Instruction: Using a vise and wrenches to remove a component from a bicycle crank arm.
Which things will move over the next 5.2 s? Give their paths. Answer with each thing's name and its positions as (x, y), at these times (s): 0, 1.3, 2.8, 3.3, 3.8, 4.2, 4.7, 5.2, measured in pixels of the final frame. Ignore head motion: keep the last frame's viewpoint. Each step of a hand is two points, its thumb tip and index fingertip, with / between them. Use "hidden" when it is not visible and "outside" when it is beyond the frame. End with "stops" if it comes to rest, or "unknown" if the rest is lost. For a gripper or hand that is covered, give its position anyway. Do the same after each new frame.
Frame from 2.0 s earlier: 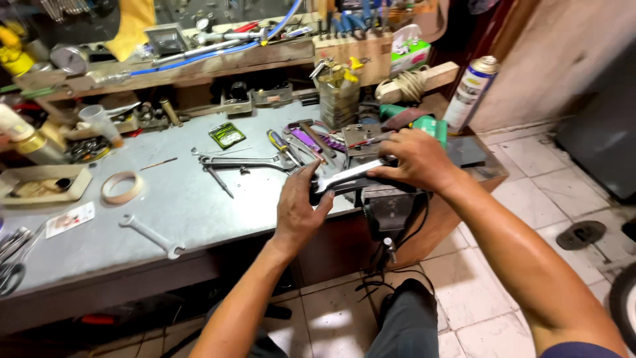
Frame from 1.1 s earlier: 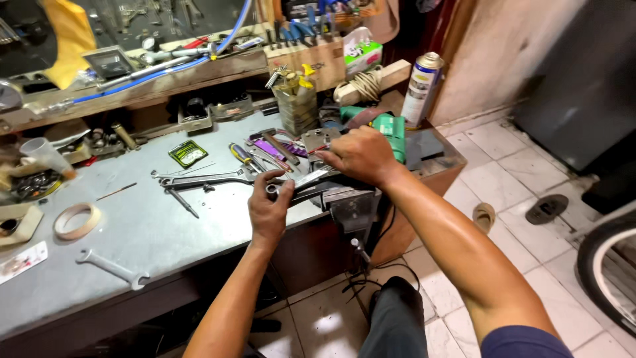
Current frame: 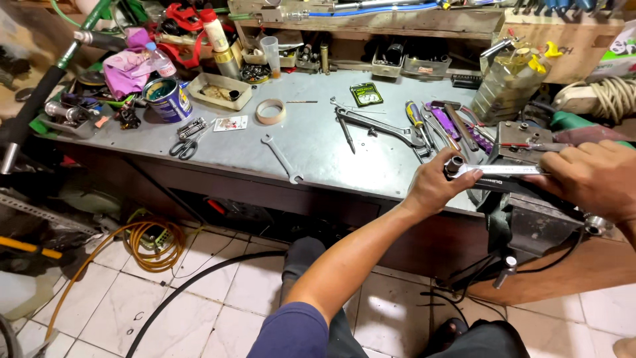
large silver open-end wrench: (519, 170) (538, 185) stops
pink cloth rag: (129, 70) (129, 70) (129, 70) (129, 70) (129, 70) (129, 70) (129, 61) outside
cylindrical metal crank puller: (454, 165) (466, 172) stops
left hand: (478, 173)/(460, 160) (419, 215)/(419, 189) (399, 309)/(407, 245) (338, 210)/(333, 181) (177, 118)/(170, 103) (136, 93)/(127, 79) (101, 67)/(101, 68) outside
right hand: (522, 174)/(560, 171) outside (468, 229)/(403, 195) (359, 210)/(355, 179) (329, 189)/(329, 163) (343, 195)/(346, 166) (370, 200)/(375, 184) (328, 182)/(332, 153)

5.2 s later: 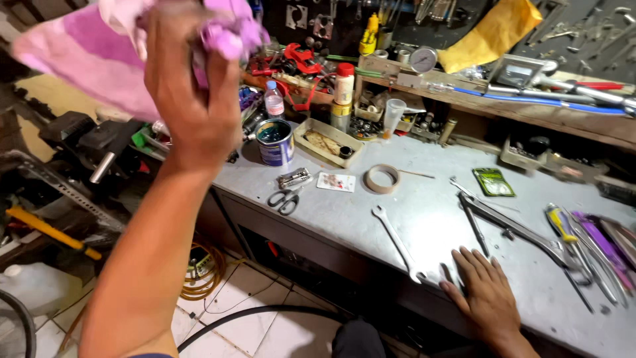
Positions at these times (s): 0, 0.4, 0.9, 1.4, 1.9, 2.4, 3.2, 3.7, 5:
pink cloth rag: (129, 50) outside outside outside outside outside outside outside outside
left hand: (224, 45)/(223, 33) outside outside outside outside outside outside outside outside
right hand: (446, 286)/(456, 252) outside/(482, 342) outside outside outside outside outside outside outside

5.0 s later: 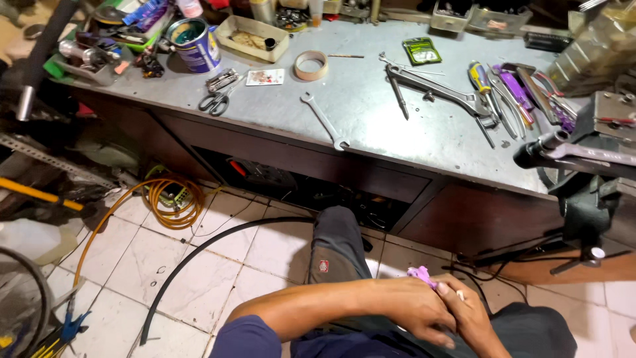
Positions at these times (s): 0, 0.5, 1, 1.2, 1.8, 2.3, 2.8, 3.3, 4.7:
pink cloth rag: (422, 278) (468, 296) (448, 241) (464, 286) (411, 308) (488, 313) outside hidden hidden
cylindrical metal crank puller: (553, 142) (553, 142) (553, 142) (553, 142) (553, 142) (553, 142) (547, 139) (541, 140) (537, 141)
left hand: (452, 343)/(447, 337) (483, 334)/(489, 286) (448, 240)/(454, 224) (471, 312)/(467, 264) (408, 298)/(406, 294) (475, 268)/(483, 247) (552, 164)/(551, 125) (553, 160)/(543, 134) (551, 159)/(537, 135)
right hand: (443, 286)/(433, 290) (477, 276)/(466, 252) (471, 293)/(458, 267) (465, 281)/(455, 264) (421, 302)/(420, 301) (494, 292)/(493, 302) outside outside outside

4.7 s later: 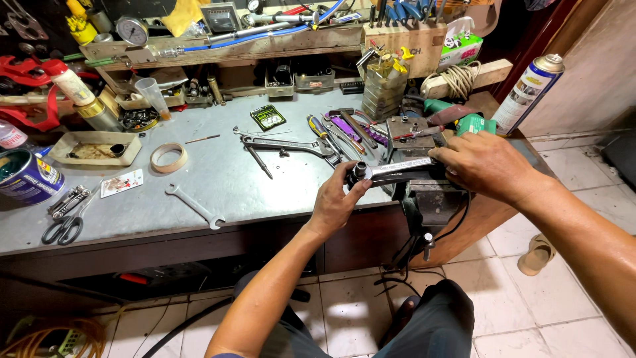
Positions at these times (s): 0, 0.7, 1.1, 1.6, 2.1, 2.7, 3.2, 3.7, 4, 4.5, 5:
large silver open-end wrench: (409, 164) (423, 156) (426, 154) (422, 153) (411, 158) (409, 158) (408, 158) (408, 156) (408, 155) (404, 145) (382, 147)
pink cloth rag: hidden (459, 161) (457, 139) (434, 148) (438, 151) (436, 151) (436, 150) (436, 148) (435, 147) (427, 133) (383, 120)
cylindrical metal crank puller: (360, 170) (362, 169) (362, 169) (362, 169) (362, 169) (362, 169) (362, 169) (362, 169) (360, 168) (362, 166) (370, 180)
left hand: (367, 183)/(357, 166) (422, 165)/(414, 158) (427, 159)/(419, 155) (427, 157)/(420, 155) (419, 231)/(415, 227) (413, 217)/(425, 223) (414, 215)/(427, 226) (413, 216)/(426, 227) (412, 214)/(422, 225) (413, 214)/(424, 229) (421, 225)/(421, 238)
right hand: (452, 165)/(437, 154) (450, 157)/(451, 149) (447, 136)/(449, 121) (438, 145)/(441, 142) (433, 145)/(446, 144) (427, 139)/(445, 145) (429, 153)/(447, 145) (431, 138)/(447, 145) (429, 133)/(444, 139) (415, 128)/(431, 129) (375, 114)/(382, 111)

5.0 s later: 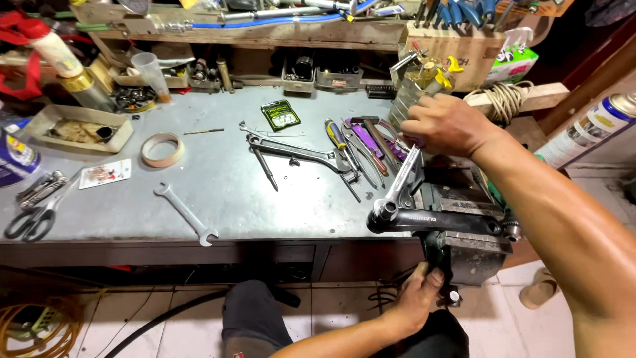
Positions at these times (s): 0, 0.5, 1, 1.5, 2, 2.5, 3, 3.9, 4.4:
large silver open-end wrench: (405, 169) (385, 163) (387, 166) (390, 164) (390, 160) (391, 159) (393, 162) (373, 158) (365, 161)
pink cloth rag: (413, 141) (358, 120) (359, 121) hidden hidden hidden hidden (354, 107) (523, 245)
left hand: (440, 273)/(435, 281) (351, 178)/(356, 166) (378, 156)/(392, 146) (385, 173)/(397, 158) (387, 169)/(397, 159) (374, 184)/(387, 158) (382, 185)/(399, 183) (382, 187)/(390, 183) (387, 187)/(386, 175)
right hand: (405, 133)/(413, 131) (368, 123)/(374, 117) (374, 114)/(381, 115) (382, 117)/(387, 114) (383, 115)/(386, 113) (389, 116)/(388, 109) (388, 126)/(384, 120) (360, 112)/(349, 108) (532, 232)/(542, 222)

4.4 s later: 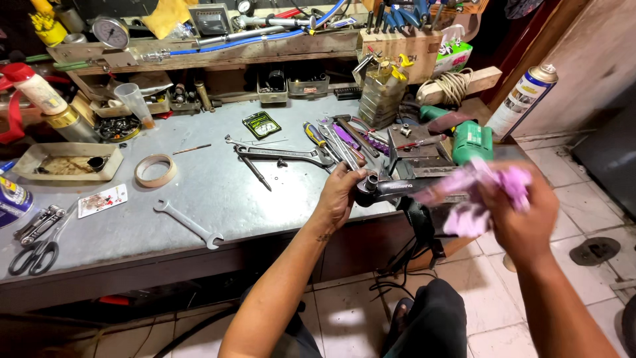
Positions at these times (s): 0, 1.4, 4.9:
large silver open-end wrench: (343, 151) (302, 280) hidden
pink cloth rag: (479, 194) (435, 338) hidden
left hand: (365, 170)/(362, 161) (279, 285)/(292, 291) (363, 195)/(363, 184)
right hand: (483, 181)/(489, 173) (442, 324)/(446, 323) unknown

